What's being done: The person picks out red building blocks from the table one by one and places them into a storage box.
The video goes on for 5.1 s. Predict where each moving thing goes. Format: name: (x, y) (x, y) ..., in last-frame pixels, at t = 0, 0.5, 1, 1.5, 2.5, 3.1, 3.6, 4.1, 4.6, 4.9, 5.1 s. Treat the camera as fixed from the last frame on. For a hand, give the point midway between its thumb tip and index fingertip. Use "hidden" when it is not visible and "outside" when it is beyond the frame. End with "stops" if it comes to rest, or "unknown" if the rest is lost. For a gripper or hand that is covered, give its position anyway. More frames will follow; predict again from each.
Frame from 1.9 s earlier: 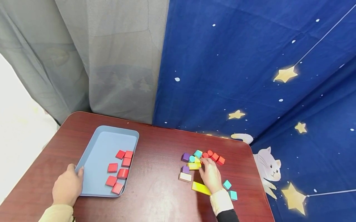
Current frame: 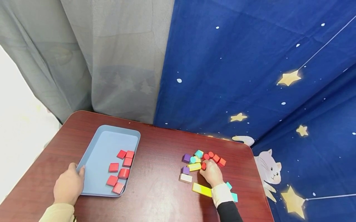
red cube block: (204, 166) (205, 168) (202, 168) (183, 171) (153, 178) (125, 185) (107, 190) (104, 190) (106, 187) (107, 185) (107, 184)
right hand: (199, 169) (200, 170) (196, 168) (177, 172) (148, 179) (120, 186) (102, 192) (98, 191) (99, 188) (101, 186) (102, 185)

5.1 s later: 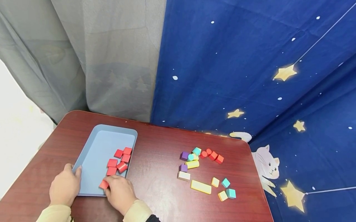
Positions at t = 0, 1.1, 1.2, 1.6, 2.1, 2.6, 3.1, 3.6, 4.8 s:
right hand: (100, 185) (122, 184) (128, 183) (144, 183) (167, 169) (187, 160) (195, 160) (198, 157) (197, 158)

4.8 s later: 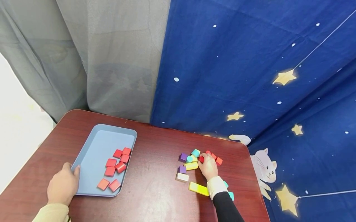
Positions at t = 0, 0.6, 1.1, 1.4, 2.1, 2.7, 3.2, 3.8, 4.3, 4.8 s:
red cylinder block: (201, 159) (203, 164) (199, 165) (184, 167) (137, 181) (122, 179) (120, 179) (120, 175) stops
right hand: (196, 160) (198, 167) (192, 167) (177, 168) (131, 183) (115, 180) (112, 181) (113, 176) stops

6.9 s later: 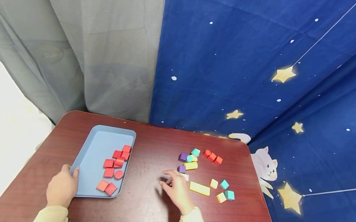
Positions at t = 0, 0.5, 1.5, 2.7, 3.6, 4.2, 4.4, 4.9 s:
red cube block: (218, 160) (218, 160) (218, 160) (217, 162) (217, 167) (199, 173) (192, 174) (173, 173)
right hand: (158, 178) (180, 176) (210, 170) (213, 162) (214, 168) (195, 172) (187, 173) (168, 173)

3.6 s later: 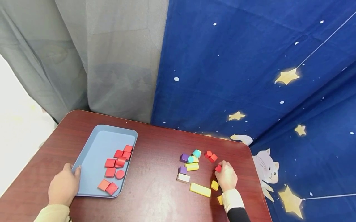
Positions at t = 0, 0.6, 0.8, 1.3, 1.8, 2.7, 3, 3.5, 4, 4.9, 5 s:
red cube block: (218, 168) (200, 174) (193, 175) (174, 174) (158, 175) (133, 180) (124, 183) (117, 185) (115, 187) (112, 188) (111, 187)
right hand: (215, 169) (196, 173) (188, 174) (170, 174) (153, 175) (127, 181) (118, 183) (111, 186) (111, 190) stops

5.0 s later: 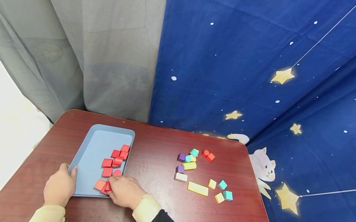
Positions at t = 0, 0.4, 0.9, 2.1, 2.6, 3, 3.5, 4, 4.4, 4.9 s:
red cube block: (108, 187) (108, 185) (111, 180) stops
right hand: (106, 190) (106, 188) (109, 182) (107, 182) (115, 180) (136, 180) (163, 176) (183, 172) (194, 169) (204, 165)

